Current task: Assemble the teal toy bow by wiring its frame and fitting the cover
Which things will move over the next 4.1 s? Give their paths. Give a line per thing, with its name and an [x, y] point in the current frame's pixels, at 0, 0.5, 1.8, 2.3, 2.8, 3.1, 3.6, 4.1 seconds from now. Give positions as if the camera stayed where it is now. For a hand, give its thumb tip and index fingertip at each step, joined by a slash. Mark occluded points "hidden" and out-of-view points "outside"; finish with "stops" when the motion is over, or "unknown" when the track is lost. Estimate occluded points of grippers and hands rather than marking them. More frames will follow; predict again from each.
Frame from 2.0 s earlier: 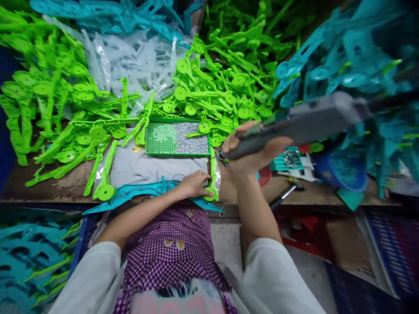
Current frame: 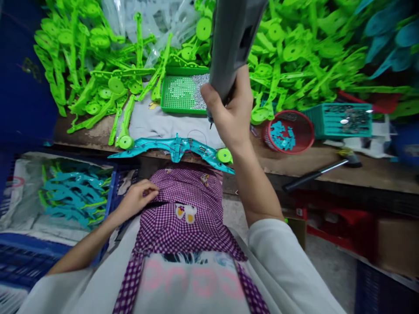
grey electric screwdriver: [230, 44] [189, 65] stops
left hand: [157, 191]/[159, 191] [160, 210]/[165, 204] [141, 216]/[148, 208] [145, 214]/[147, 217] [149, 194]/[149, 203] [160, 187]/[157, 196] [171, 189]/[171, 191] [195, 179]/[191, 179]
right hand: [203, 88]/[212, 65] [210, 111]/[212, 98] [202, 212]/[207, 216] [206, 211]/[211, 219] unknown

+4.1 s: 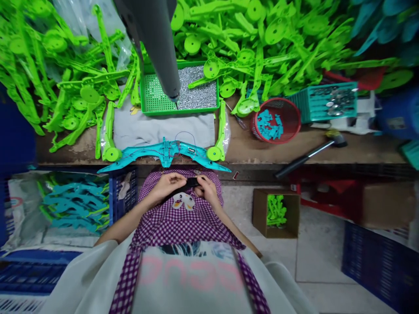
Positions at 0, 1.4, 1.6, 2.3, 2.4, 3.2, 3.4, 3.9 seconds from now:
left hand: [187, 183]/[184, 182] [151, 207]/[152, 195] [149, 198]/[149, 191] [160, 201]/[160, 194] [172, 193]/[172, 187] [174, 185]/[176, 181] [173, 181]/[178, 180] [172, 179]/[174, 178]
right hand: [198, 176]/[196, 181] [187, 177]/[193, 183] [186, 179]/[186, 181] [192, 178]/[188, 172] [193, 176]/[188, 171] [191, 180]/[187, 173] [190, 180]/[186, 173] [184, 181]/[187, 181]

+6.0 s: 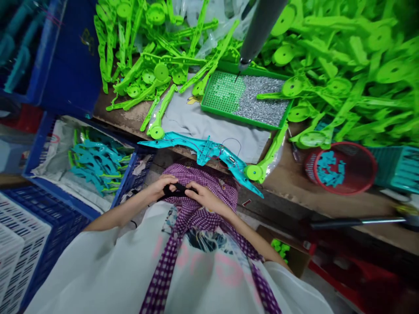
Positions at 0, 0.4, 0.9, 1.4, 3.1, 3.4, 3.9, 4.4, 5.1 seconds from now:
left hand: [179, 180]/[171, 185] [179, 172]/[170, 176] [185, 180]/[174, 185] [175, 183]/[164, 191] [149, 186]/[152, 190] [159, 194]/[164, 191] [164, 199]/[174, 195] [169, 201]/[172, 195] [166, 204]/[169, 197]
right hand: [185, 190]/[187, 191] [180, 190]/[182, 188] [184, 191]/[187, 187] [182, 199]/[184, 193] [182, 188]/[189, 194] [184, 185]/[191, 194] stops

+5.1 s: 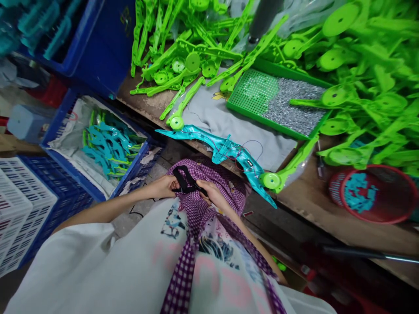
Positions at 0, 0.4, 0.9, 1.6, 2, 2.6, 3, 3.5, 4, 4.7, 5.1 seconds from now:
left hand: [173, 195]/[177, 190] [179, 191]/[181, 189] [177, 190]/[177, 188] [178, 192]/[178, 188] [180, 184]/[175, 183] [179, 184]/[175, 184] [178, 188]/[174, 187] [180, 185]/[174, 186] [173, 175]/[171, 178] [170, 177]/[168, 181] [162, 173]/[163, 174]

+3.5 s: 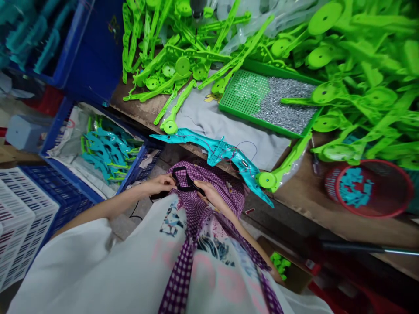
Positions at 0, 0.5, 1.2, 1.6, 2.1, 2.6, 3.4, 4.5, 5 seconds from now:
left hand: [177, 189]/[171, 190] [170, 180]/[168, 182] [167, 181]/[165, 185] [159, 178]/[161, 178] [160, 177]/[159, 181] [160, 172]/[156, 175] [158, 200]/[156, 198] [161, 192]/[160, 189] unknown
right hand: [193, 180]/[197, 190] [192, 180]/[195, 188] [192, 181]/[195, 189] [187, 184]/[190, 190] [186, 193]/[183, 185] [163, 187]/[167, 184] [165, 192]/[168, 186] [225, 186]/[218, 183] [269, 164]/[261, 164]

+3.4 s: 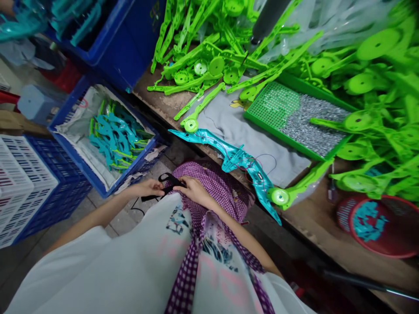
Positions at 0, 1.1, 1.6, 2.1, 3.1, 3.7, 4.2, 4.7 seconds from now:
left hand: [164, 194]/[161, 192] [169, 186]/[168, 183] unknown
right hand: [172, 187]/[176, 182] [240, 193]/[232, 189] [295, 180]/[285, 178] [303, 187]/[303, 181] [272, 180]/[273, 176] [319, 148]/[310, 139] [261, 165]/[256, 162] [263, 147]/[262, 148]

